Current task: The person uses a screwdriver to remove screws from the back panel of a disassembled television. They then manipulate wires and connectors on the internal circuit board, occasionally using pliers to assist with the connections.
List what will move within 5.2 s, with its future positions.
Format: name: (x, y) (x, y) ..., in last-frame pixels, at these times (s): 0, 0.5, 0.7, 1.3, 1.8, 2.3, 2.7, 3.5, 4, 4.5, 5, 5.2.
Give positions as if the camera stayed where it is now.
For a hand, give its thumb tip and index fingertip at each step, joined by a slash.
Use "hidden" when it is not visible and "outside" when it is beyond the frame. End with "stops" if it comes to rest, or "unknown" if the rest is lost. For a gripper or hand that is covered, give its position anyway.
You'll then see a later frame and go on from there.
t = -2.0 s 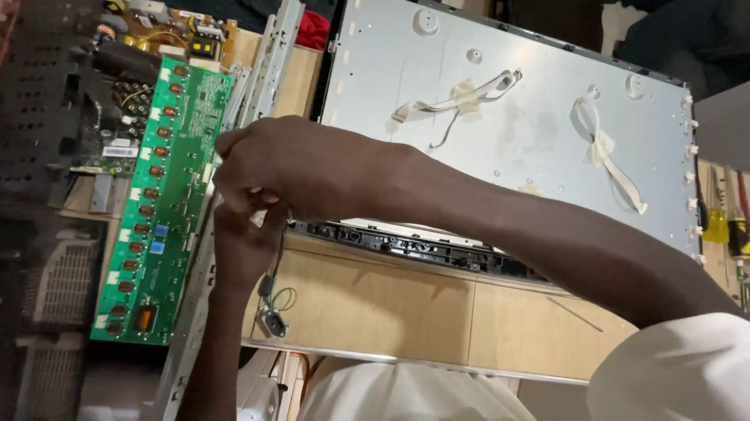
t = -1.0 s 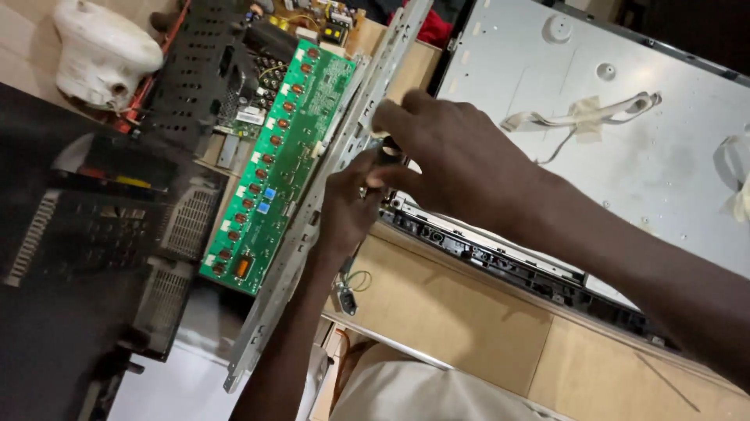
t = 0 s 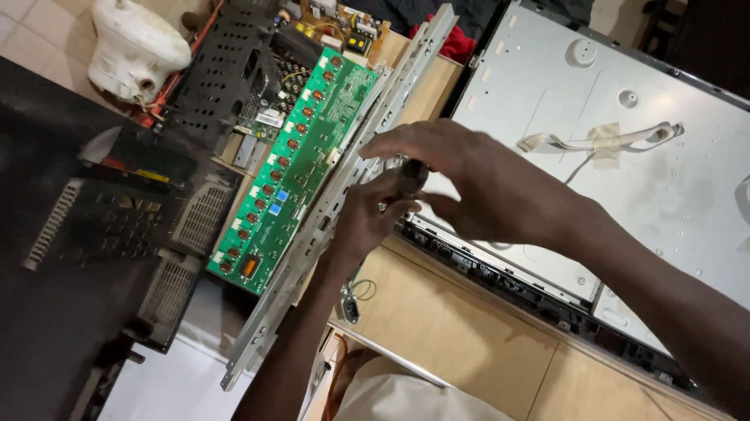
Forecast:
black-handled screwdriver: (409, 178) (414, 185) (407, 231) (375, 340) (413, 337) (539, 312) (549, 264) (485, 97) (472, 99) (467, 97) (442, 87) (446, 89)
left hand: (422, 202)/(423, 189) (394, 220)/(406, 201) (410, 211)/(408, 202) (395, 208)/(402, 204) (386, 199)/(392, 197) (386, 263)/(392, 256) (389, 280)/(400, 259) (419, 163)/(432, 134) (417, 168)/(434, 137) (418, 167)/(438, 137) (410, 170)/(432, 137) (404, 174)/(436, 138)
right hand: (415, 200)/(368, 154) (449, 192)/(413, 172) (458, 199)/(412, 201) (395, 310)/(391, 301) (458, 319)/(446, 311) (516, 327)/(498, 313) (552, 258)/(541, 251) (462, 100)/(492, 80) (462, 96)/(485, 79) (451, 109)/(474, 68) (425, 100)/(450, 71) (435, 86)/(462, 66)

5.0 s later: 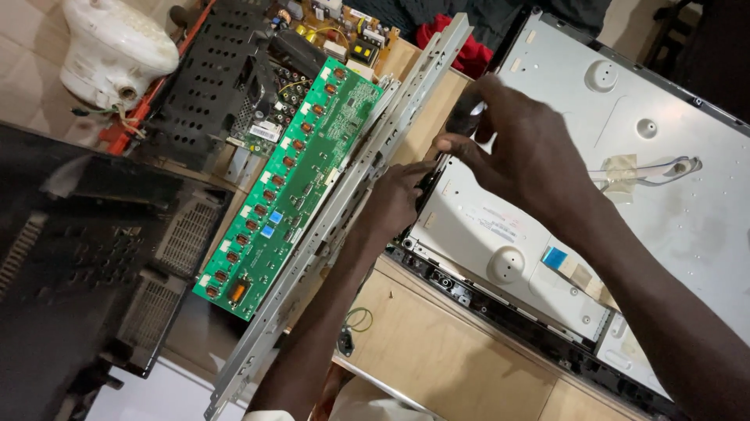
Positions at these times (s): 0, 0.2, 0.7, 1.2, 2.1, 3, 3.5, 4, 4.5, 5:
black-handled screwdriver: (457, 131) (461, 132) (451, 136) (456, 133) (453, 158) (451, 162) (467, 154) (460, 151) (465, 158) (482, 162)
left hand: (412, 197)/(437, 163) (405, 200)/(442, 165) (462, 149)/(474, 137) (459, 125)/(463, 128) (457, 142)/(460, 133) (476, 188)/(470, 140) (466, 175)/(461, 159) (469, 169)/(462, 158) (422, 183)/(442, 173) (416, 184)/(429, 178)
right hand: (438, 147)/(466, 111) (448, 128)/(481, 108) (457, 152)/(446, 136) (451, 170)/(458, 127) (484, 168)/(425, 137) (521, 172)/(462, 165) (472, 182)/(462, 137) (486, 156)/(473, 148) (478, 175)/(460, 144) (484, 168)/(469, 157)

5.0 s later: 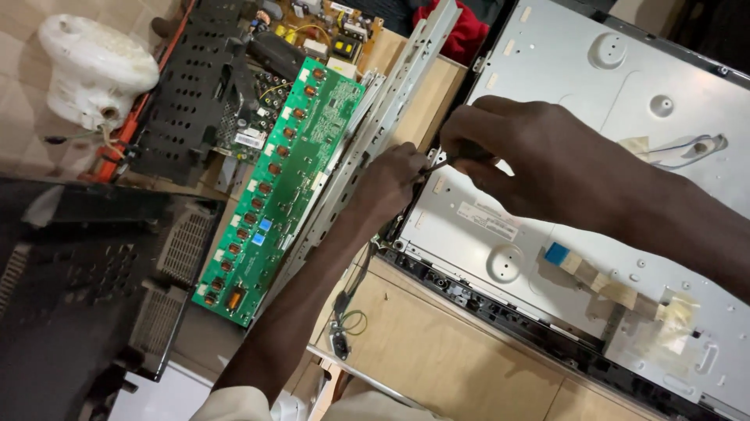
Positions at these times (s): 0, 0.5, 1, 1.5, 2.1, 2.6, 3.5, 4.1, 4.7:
black-handled screwdriver: (457, 157) (525, 328) (491, 375) stops
small silver screw: hidden hidden hidden hidden (594, 403) outside outside outside outside
small silver screw: hidden hidden (373, 310) (445, 337) (533, 371) outside outside outside outside
left hand: (411, 177)/(424, 170) (403, 203)/(404, 200) (373, 315)/(365, 311) (377, 348)/(370, 340) (540, 366)/(534, 355) outside outside outside outside
right hand: (459, 164)/(443, 153) (558, 367)/(571, 375) (487, 396)/(494, 386) (398, 303)/(390, 288) outside outside outside outside outside

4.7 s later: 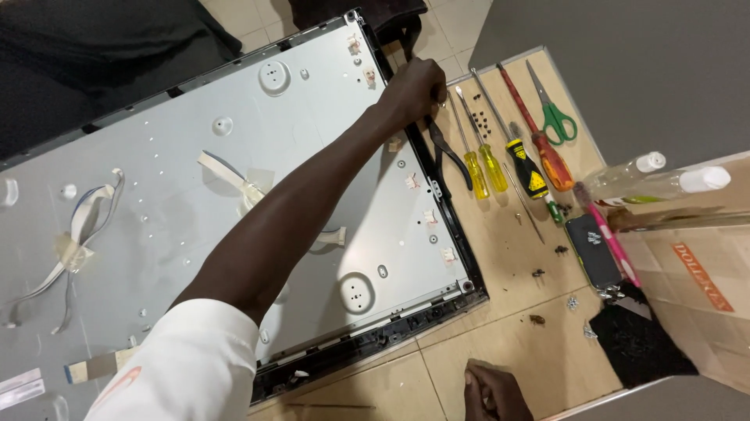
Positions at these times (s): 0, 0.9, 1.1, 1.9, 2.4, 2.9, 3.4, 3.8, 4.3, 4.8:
left hand: (431, 105)/(441, 104) outside outside outside outside outside outside outside outside outside
right hand: (466, 373)/(464, 377) (443, 350)/(441, 345) (254, 394)/(250, 387) outside outside outside outside outside outside outside

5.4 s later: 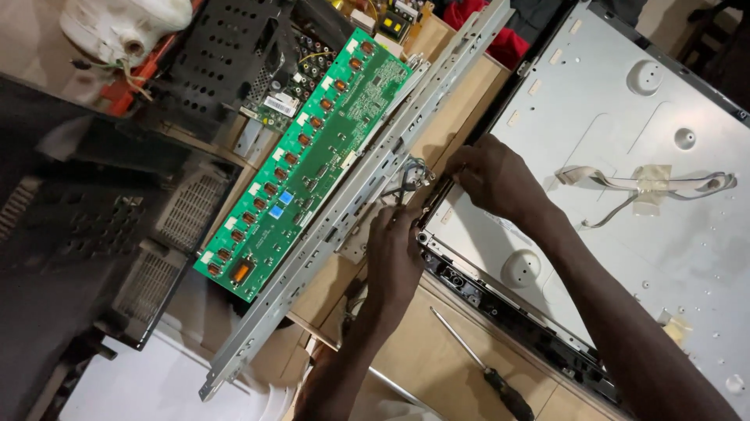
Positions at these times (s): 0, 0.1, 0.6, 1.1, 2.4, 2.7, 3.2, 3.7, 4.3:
narrow dark circuit board strip: (435, 196) (434, 198) (427, 215) (423, 221) (423, 218) (438, 200) (435, 199) (434, 209) (426, 227)
left hand: (415, 233)/(421, 213) (413, 237)/(417, 220) (412, 245)/(417, 227) (414, 245)/(413, 231) (414, 231)/(409, 230) (413, 232)/(413, 239) (412, 232)/(411, 238) (412, 234)/(410, 232) (397, 239)/(399, 230)
right hand: (455, 179)/(448, 174) (459, 184)/(445, 178) (451, 216)/(427, 213) (437, 217)/(431, 209) (424, 205)/(435, 194) (463, 175)/(462, 169) (457, 170)/(458, 165) (458, 196)/(456, 186) (454, 226)/(451, 212)

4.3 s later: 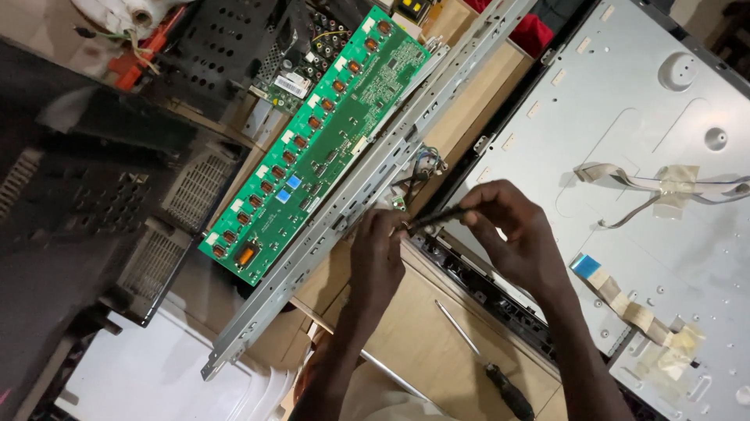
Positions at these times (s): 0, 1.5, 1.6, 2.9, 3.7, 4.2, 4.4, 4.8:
narrow dark circuit board strip: (437, 218) (435, 258) (435, 258) (449, 269) stops
left hand: (406, 229)/(409, 220) (395, 243)/(400, 222) (397, 246)/(400, 224) (387, 254)/(398, 233) (386, 258)/(393, 238) (405, 258)/(400, 226) (410, 254)/(399, 224) (410, 248)/(402, 226)
right hand: (466, 219)/(464, 203) (455, 296)/(467, 301) (453, 291)/(468, 296) (521, 407)/(526, 384) outside (472, 246)/(469, 233) (432, 208)/(437, 208) (428, 199)/(434, 199)

